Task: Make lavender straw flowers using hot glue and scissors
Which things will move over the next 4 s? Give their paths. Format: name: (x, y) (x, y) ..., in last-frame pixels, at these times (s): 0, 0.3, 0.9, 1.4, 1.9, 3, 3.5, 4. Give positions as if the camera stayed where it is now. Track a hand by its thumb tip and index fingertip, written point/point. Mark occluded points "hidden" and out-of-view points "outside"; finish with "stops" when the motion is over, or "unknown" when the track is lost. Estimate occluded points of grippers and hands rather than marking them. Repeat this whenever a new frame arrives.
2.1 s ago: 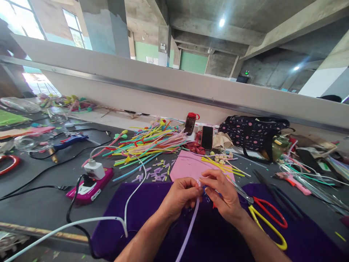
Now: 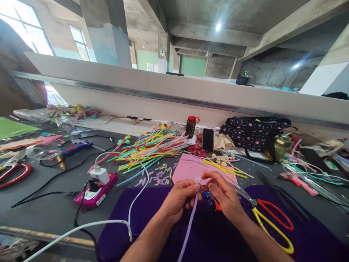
lavender straw flower with long stem: (193, 213) (189, 213) (187, 214) (188, 213) (189, 213) (200, 212) (197, 212) (186, 213)
left hand: (201, 185)/(202, 192) (202, 186)/(203, 193) (201, 187)/(202, 194) (202, 189)/(203, 196) (201, 187)/(203, 194) (197, 182)/(200, 185) (193, 178)/(196, 183) (193, 179)/(198, 182)
right hand: (210, 186)/(204, 175) (209, 187)/(202, 175) (208, 189)/(200, 181) (210, 188)/(200, 177) (210, 188)/(202, 175) (195, 188)/(197, 198) (191, 195)/(193, 206) (202, 183)/(200, 193)

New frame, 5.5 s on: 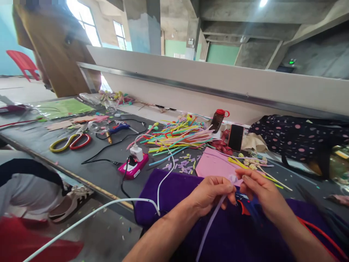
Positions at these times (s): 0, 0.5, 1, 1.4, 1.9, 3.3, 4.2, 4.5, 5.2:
lavender straw flower with long stem: (214, 212) (210, 205) (213, 199) (214, 200) (219, 201) (229, 214) (231, 214) (229, 213) (226, 214)
small cut lavender straw piece: hidden hidden hidden (189, 157) (205, 154) (226, 173) (229, 174) stops
left hand: (233, 186)/(235, 193) (226, 180)/(229, 185) (222, 177)/(227, 181) (223, 177)/(227, 181) (219, 168)/(222, 172) (228, 173)/(226, 181) stops
right hand: (242, 176)/(235, 172) (192, 162)/(188, 162) (188, 161)/(186, 162) (192, 159)/(188, 158) (205, 158)/(204, 155) (229, 174)/(229, 179) (234, 176)/(234, 181) stops

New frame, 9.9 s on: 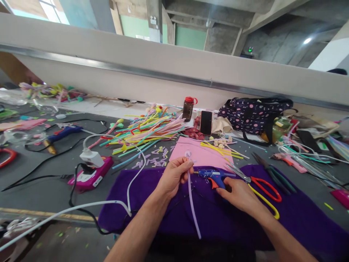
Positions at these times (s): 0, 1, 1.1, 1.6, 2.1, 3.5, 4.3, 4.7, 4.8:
lavender straw flower with long stem: (190, 196) (184, 197) (182, 198) (185, 195) stops
blue hot glue gun with orange trigger: (216, 178) (234, 159) (229, 163) (215, 174) (213, 174) hidden hidden (213, 173) (212, 173)
right hand: (218, 188)/(226, 192) (233, 178)/(227, 167) (225, 183)/(220, 173) (212, 190)/(208, 181) (208, 192)/(206, 182) unknown

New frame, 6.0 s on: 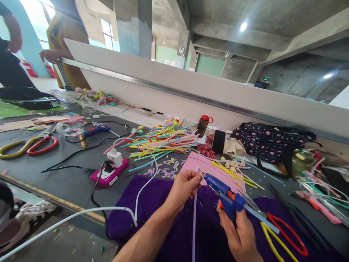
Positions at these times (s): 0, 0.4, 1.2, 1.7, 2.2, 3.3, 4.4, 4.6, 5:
lavender straw flower with long stem: (195, 212) (194, 214) (195, 214) (194, 216) (191, 216) (178, 222) (176, 223) (177, 220) (174, 211)
blue hot glue gun with orange trigger: (227, 195) (238, 193) (226, 203) (231, 202) stops
left hand: (204, 175)/(200, 182) (201, 173)/(198, 180) (203, 176)/(200, 184) (208, 184)/(205, 191) (211, 189)/(209, 196) (215, 200)/(214, 206) (213, 199)/(214, 205) (212, 194)/(212, 201) (206, 184)/(207, 192)
right hand: (223, 217)/(221, 206) (238, 209)/(234, 206) (239, 218)/(238, 206) (215, 192)/(211, 187) (221, 189)/(217, 190) (220, 193)/(217, 195) (220, 193)/(216, 194) (224, 190)/(217, 186) (227, 187)/(220, 182)

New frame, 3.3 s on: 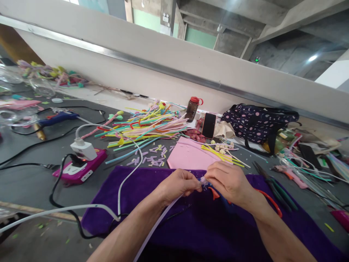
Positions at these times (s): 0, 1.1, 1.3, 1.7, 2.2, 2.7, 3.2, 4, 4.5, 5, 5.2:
lavender straw flower with long stem: (164, 214) (161, 216) (161, 212) (158, 204) (168, 204) (171, 202) (172, 202) (184, 199) (190, 201) (192, 206) (192, 207)
left hand: (203, 186)/(202, 192) (201, 185)/(202, 191) (200, 181)/(200, 187) (194, 172)/(194, 179) (199, 175)/(199, 184) (201, 177)/(200, 187) (200, 176)/(200, 186) (187, 170)/(183, 172) (189, 167)/(187, 172) (201, 176)/(195, 182) (202, 177)/(196, 183)
right hand: (208, 179)/(206, 181) (209, 178)/(205, 180) (213, 176)/(205, 173) (216, 172)/(208, 168) (212, 177)/(207, 165) (209, 188)/(203, 171) (209, 187)/(203, 172) (183, 185)/(183, 186) (183, 181)/(183, 190) (208, 169)/(205, 170) (207, 169)/(205, 171)

